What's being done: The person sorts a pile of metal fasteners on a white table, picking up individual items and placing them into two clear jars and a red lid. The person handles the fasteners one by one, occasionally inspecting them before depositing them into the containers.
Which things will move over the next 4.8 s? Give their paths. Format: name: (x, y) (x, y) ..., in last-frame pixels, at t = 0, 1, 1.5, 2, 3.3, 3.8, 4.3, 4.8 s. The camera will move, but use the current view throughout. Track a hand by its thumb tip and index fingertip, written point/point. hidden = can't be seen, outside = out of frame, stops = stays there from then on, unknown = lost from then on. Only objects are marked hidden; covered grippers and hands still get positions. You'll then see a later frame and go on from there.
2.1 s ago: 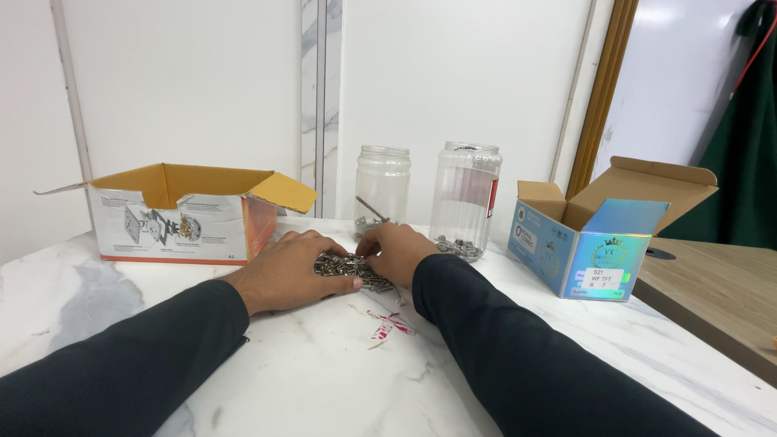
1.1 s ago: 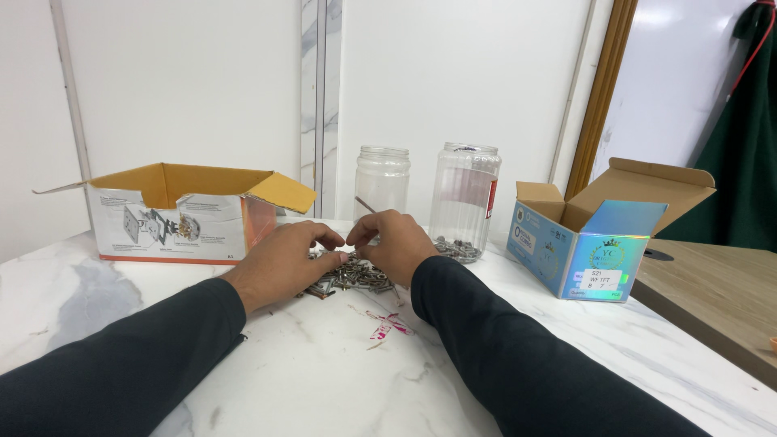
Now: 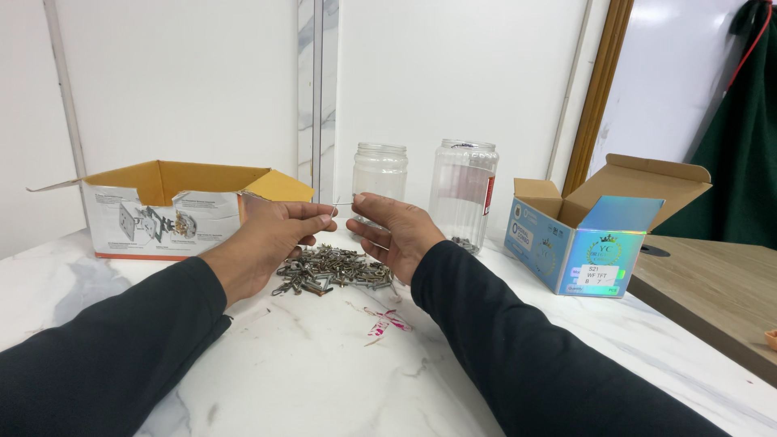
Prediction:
thin two-pronged metal pin: (342, 204) (333, 197) (334, 199) (331, 201) (327, 202) (358, 176) (388, 121) (378, 136)
left hand: (328, 223)/(334, 221) (330, 208)/(333, 211) (329, 206)/(332, 213) (324, 198)/(324, 215) (328, 199)/(325, 215) (314, 199)/(329, 210) (341, 231)/(342, 240) (339, 247)/(339, 251)
right hand: (362, 200)/(357, 200) (336, 207)/(340, 209) (335, 211)/(339, 208) (331, 216)/(335, 212) (331, 213)/(333, 207) (361, 193)/(364, 186) (396, 130)/(397, 129) (388, 138)/(387, 136)

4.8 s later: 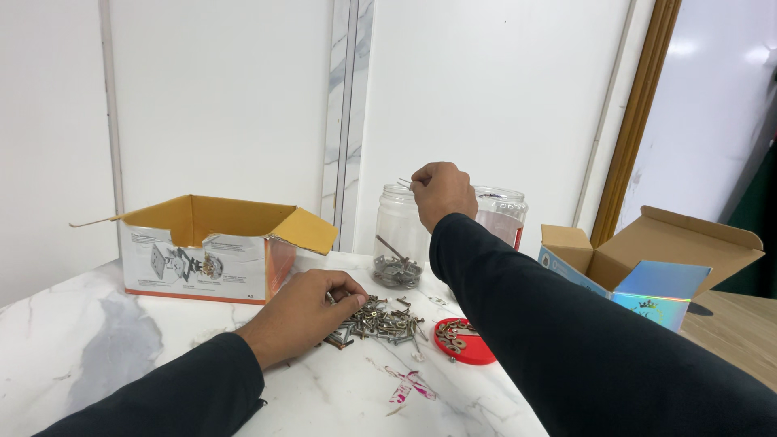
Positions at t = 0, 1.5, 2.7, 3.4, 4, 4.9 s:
left hand: (364, 303)/(362, 304) (363, 325)/(353, 297) (306, 309)/(325, 302) (322, 296)/(324, 293) (319, 307)/(323, 305) (355, 313)/(338, 317)
right hand: (416, 186)/(415, 184) (393, 306)/(381, 291) (350, 314)/(341, 305) (341, 318)/(335, 309) (341, 320)/(332, 313) (498, 197)/(498, 188)

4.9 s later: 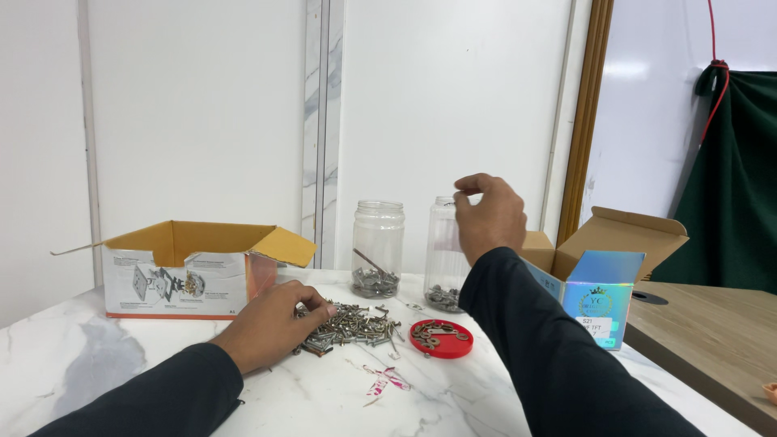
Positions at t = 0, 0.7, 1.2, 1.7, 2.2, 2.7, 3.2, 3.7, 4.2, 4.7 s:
left hand: (337, 311)/(322, 319) (355, 346)/(332, 305) (366, 350)/(332, 303) (369, 336)/(335, 297) (349, 349)/(333, 299) (340, 344)/(329, 314) (340, 339)/(331, 333) (337, 334)/(342, 329) stops
right hand: (461, 198)/(460, 190) (460, 199)/(460, 191) (404, 342)/(378, 302) (391, 320)/(373, 298) (376, 318)/(364, 307) (378, 318)/(364, 307) (379, 317)/(364, 308) (374, 322)/(362, 306) (373, 324)/(364, 306) (372, 304)/(359, 294)

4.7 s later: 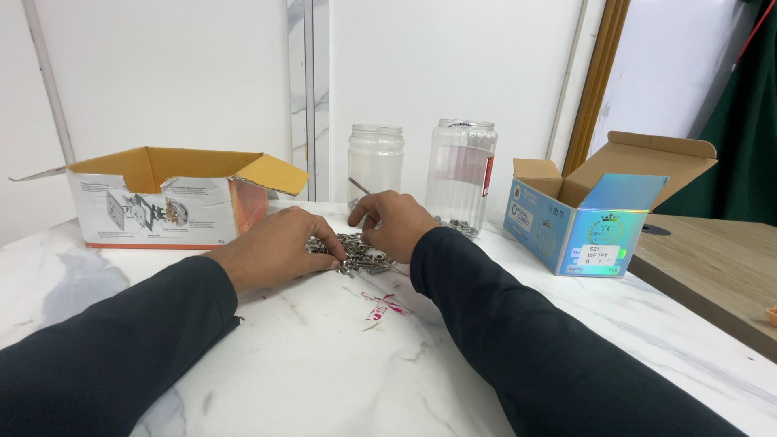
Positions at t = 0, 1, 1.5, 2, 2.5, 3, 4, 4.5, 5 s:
short silver screw: hidden hidden (356, 214) (335, 196) (332, 203) (356, 187) (402, 156) (466, 107) hidden
long metal screw: hidden hidden hidden hidden (327, 201) (323, 204) (316, 212) (293, 210) (302, 213)
left hand: (336, 266)/(337, 261) (337, 267)/(337, 260) (337, 260)/(344, 256) (327, 209)/(324, 191) (325, 196)/(330, 198) (328, 196)/(335, 202) (316, 200)/(314, 213) (323, 211)/(319, 224) (328, 213)/(322, 225)
right hand: (368, 236)/(356, 227) (359, 224)/(350, 219) (361, 217)/(361, 214) (346, 196)/(343, 198) (332, 206)/(339, 203) (326, 211)/(334, 206) (404, 165)/(406, 161) (466, 116)/(471, 103) (448, 144)/(463, 126)

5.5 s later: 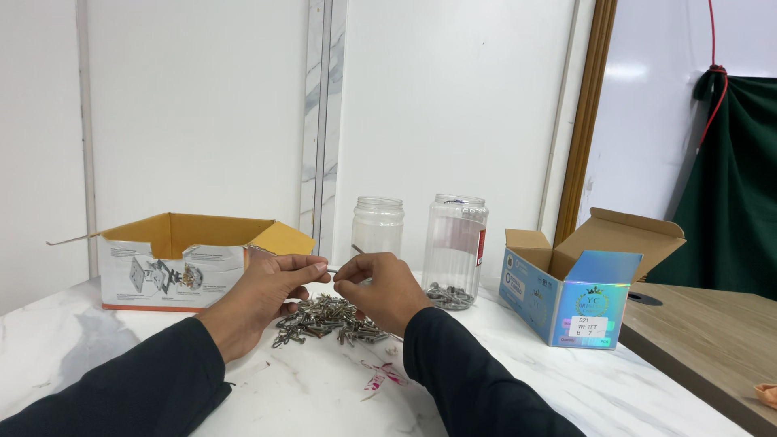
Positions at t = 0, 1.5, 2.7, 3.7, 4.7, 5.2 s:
long metal screw: (331, 272) (457, 199) hidden hidden hidden hidden
left hand: (320, 267)/(327, 274) (333, 306)/(331, 306) (363, 353)/(339, 301) (370, 339)/(336, 293) (362, 336)/(331, 291) (359, 332)/(333, 286)
right hand: (339, 285)/(342, 284) (454, 206)/(463, 189) (403, 301)/(396, 271) (388, 321)/(375, 294) (380, 316)/(369, 299) (379, 309)/(372, 299)

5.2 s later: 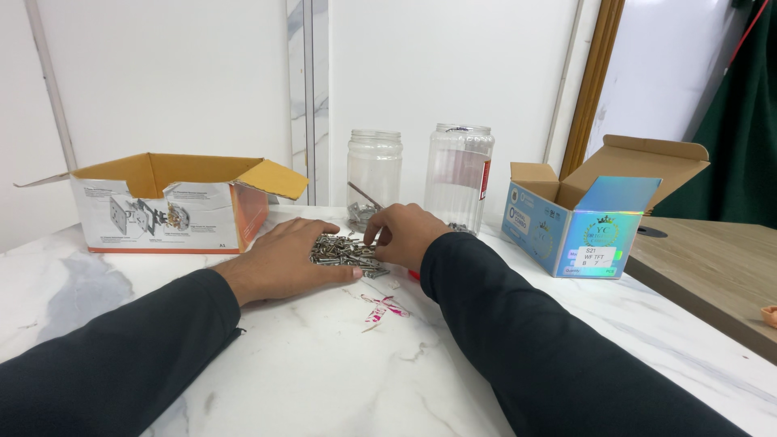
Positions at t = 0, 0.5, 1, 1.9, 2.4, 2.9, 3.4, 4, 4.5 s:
slim metal screw: hidden hidden hidden hidden (328, 243) (332, 213) (456, 113) hidden hidden
left hand: (357, 277)/(330, 234) (328, 232)/(331, 229) (319, 260)/(320, 256) (318, 265)/(312, 270) (324, 243)/(318, 241) (323, 217)/(321, 221) (324, 259)/(318, 259) (323, 265)/(321, 263) (324, 268)/(322, 268)
right hand: (378, 255)/(371, 246) (346, 236)/(345, 233) (360, 242)/(356, 237) (368, 256)/(367, 246) (340, 251)/(338, 243) (344, 212)/(340, 208) (467, 123)/(461, 113) (423, 136)/(422, 123) (353, 236)/(344, 228)

